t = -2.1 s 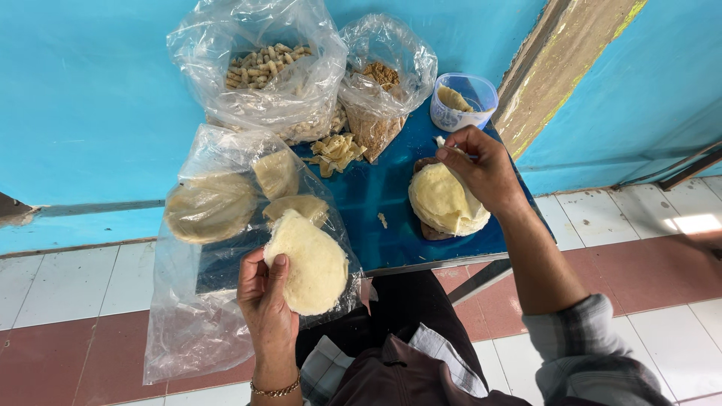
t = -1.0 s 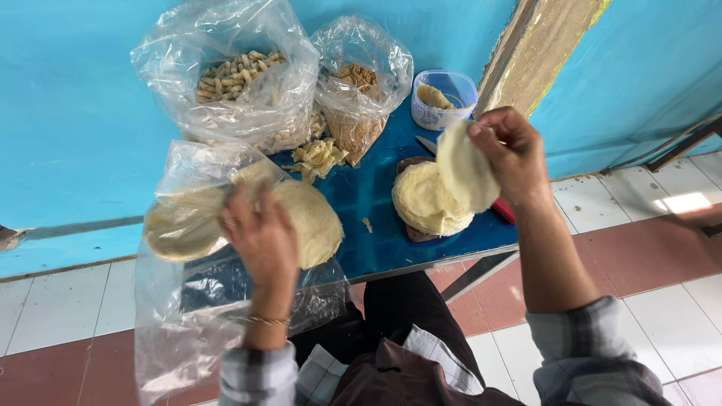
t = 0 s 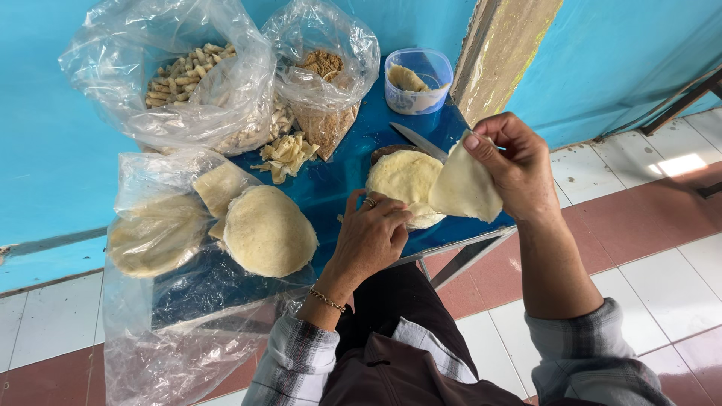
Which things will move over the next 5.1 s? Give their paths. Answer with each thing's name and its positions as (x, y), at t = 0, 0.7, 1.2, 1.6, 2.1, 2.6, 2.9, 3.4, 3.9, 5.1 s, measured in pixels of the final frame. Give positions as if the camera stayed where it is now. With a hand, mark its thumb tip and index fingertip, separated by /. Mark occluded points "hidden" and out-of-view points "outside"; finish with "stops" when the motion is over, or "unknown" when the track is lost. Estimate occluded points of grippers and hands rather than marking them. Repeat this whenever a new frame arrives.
small stack of round pastry wrappers: (270, 231) (270, 231) (270, 231) (270, 231) (270, 231) (299, 229) stops
thin round pastry wrapper: (466, 183) (417, 183) (414, 188) stops
left hand: (402, 224)/(408, 218) (395, 179)/(388, 174) (387, 180)/(382, 171) (386, 184)/(372, 172) (288, 231)/(276, 223) (299, 244)/(294, 238) (310, 249)/(307, 244) (313, 246)/(306, 244) (299, 239)/(306, 238) (304, 238)/(311, 238)
right hand: (471, 136)/(474, 136) (438, 144)/(440, 148) (435, 159)/(442, 155) (437, 162)/(445, 158) (411, 190)/(415, 182) (311, 263)/(316, 242) (320, 256)/(322, 247) (323, 249)/(329, 242) (309, 243)/(315, 233) (319, 228)/(320, 229)

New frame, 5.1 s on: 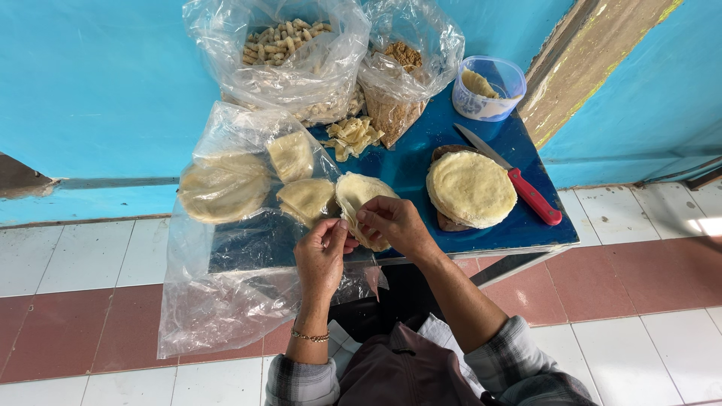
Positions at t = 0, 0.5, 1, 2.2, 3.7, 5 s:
small stack of round pastry wrappers: (364, 206) (363, 209) (361, 221) (350, 250) (331, 219) (376, 214)
thin round pastry wrapper: hidden hidden (378, 222) (395, 234) (464, 187) (470, 188)
left hand: (344, 221)/(349, 223) (346, 218)/(348, 217) (347, 220)/(352, 218) (348, 244)/(343, 230) (323, 209)/(316, 191) (350, 211)/(358, 208)
right hand: (360, 214)/(359, 216) (366, 211)/(367, 213) (372, 212)/(382, 210) (387, 218)/(395, 209) (488, 170)/(495, 155) (373, 260)/(381, 234)

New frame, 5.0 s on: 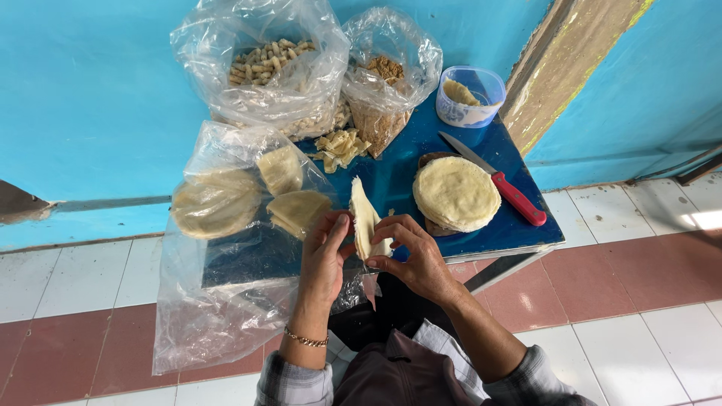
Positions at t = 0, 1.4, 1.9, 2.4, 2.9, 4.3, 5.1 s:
small stack of round pastry wrappers: (367, 222) (377, 241) (382, 241) (382, 246) (381, 251) (374, 270) (368, 275)
left hand: (342, 221)/(350, 218) (363, 247)/(368, 246) (369, 252)/(374, 251) (371, 252)/(374, 252) (369, 254)/(369, 254) (366, 261)/(363, 257) (352, 268)/(350, 261)
right hand: (367, 268)/(373, 242) (377, 257)/(378, 250) (379, 257)/(382, 252) (382, 257)/(382, 253) (390, 253)/(388, 254) (372, 261)/(380, 241) (371, 265)/(377, 248)

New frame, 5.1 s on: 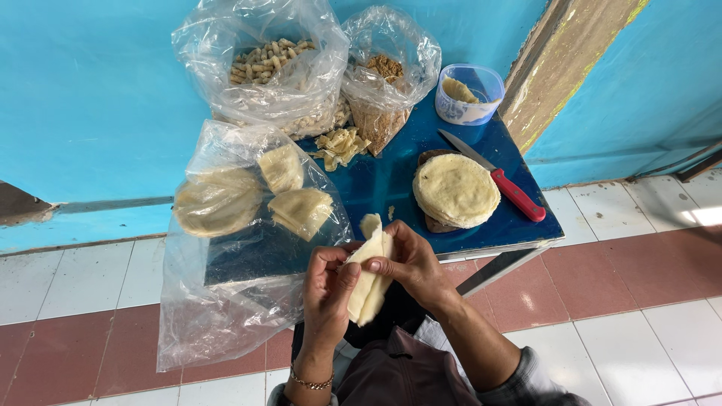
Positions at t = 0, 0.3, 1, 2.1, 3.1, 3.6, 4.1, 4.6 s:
small stack of round pastry wrappers: (369, 272) (372, 270) (352, 253) (332, 266) (321, 254) (342, 208) stops
thin round pastry wrapper: hidden hidden (371, 254) (378, 259) (428, 203) (457, 182) (477, 195) (454, 190)
left hand: (353, 265)/(351, 259) (373, 271)/(368, 263) (345, 242)/(338, 247) (336, 239)/(341, 227) (340, 229)/(334, 210) (428, 209)/(423, 160) (444, 174)/(440, 176) (427, 168)/(421, 167)
right hand: (372, 262)/(378, 246) (376, 262)/(382, 250) (369, 271)/(365, 250) (392, 233)/(393, 228) (427, 177)/(428, 163) (452, 157)/(446, 152) (482, 165)/(477, 162) (457, 162)/(460, 160)

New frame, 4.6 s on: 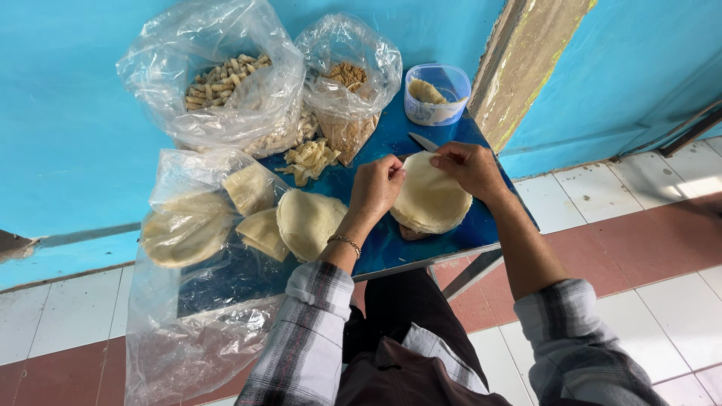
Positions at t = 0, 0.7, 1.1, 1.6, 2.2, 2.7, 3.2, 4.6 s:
small stack of round pastry wrappers: (311, 224) (311, 224) (311, 224) (311, 224) (311, 224) (311, 224) (331, 226) (336, 239)
left hand: (405, 170)/(399, 170) (401, 175)/(396, 173) (399, 177)/(392, 172) (404, 188)/(378, 171) (406, 183)/(388, 175) (302, 246)/(293, 238) (320, 240)/(321, 233) (331, 260)/(326, 250)
right hand: (434, 162)/(437, 159) (448, 179)/(452, 159) (455, 183)/(458, 170) (458, 192)/(455, 175) (421, 255)/(425, 214) (337, 272)/(335, 251) (345, 265)/(344, 252) (348, 255)/(350, 249)

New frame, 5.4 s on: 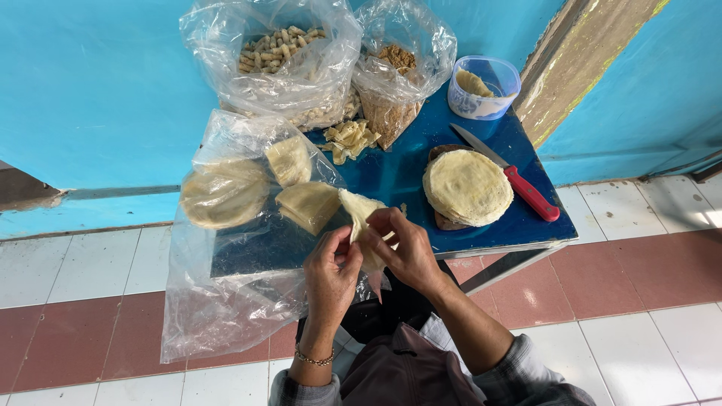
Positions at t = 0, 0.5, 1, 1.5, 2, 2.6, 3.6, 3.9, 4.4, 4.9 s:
small stack of round pastry wrappers: (365, 223) (369, 242) (372, 247) (352, 231) (333, 210) (338, 205) (336, 209) (336, 209) (336, 209) (342, 209)
thin round pastry wrapper: hidden hidden (380, 247) (386, 225) (406, 196) (462, 184) (468, 183) (463, 188) (458, 188) (464, 187)
left hand: (358, 243)/(356, 228) (355, 245)/(353, 231) (362, 243)/(363, 238) (331, 247)/(327, 241) (300, 222)/(296, 218) (318, 185)/(306, 168) (447, 163)/(441, 162) (436, 171)/(429, 169) (430, 176)/(420, 162) (320, 202)/(307, 196)
right hand: (366, 238)/(374, 220) (368, 233)/(371, 225) (370, 236)/(380, 219) (387, 207)/(402, 205) (428, 172)/(442, 174) (458, 141)/(473, 135) (472, 148)/(475, 147) (460, 155)/(467, 148) (466, 166)/(470, 148) (427, 197)/(431, 169)

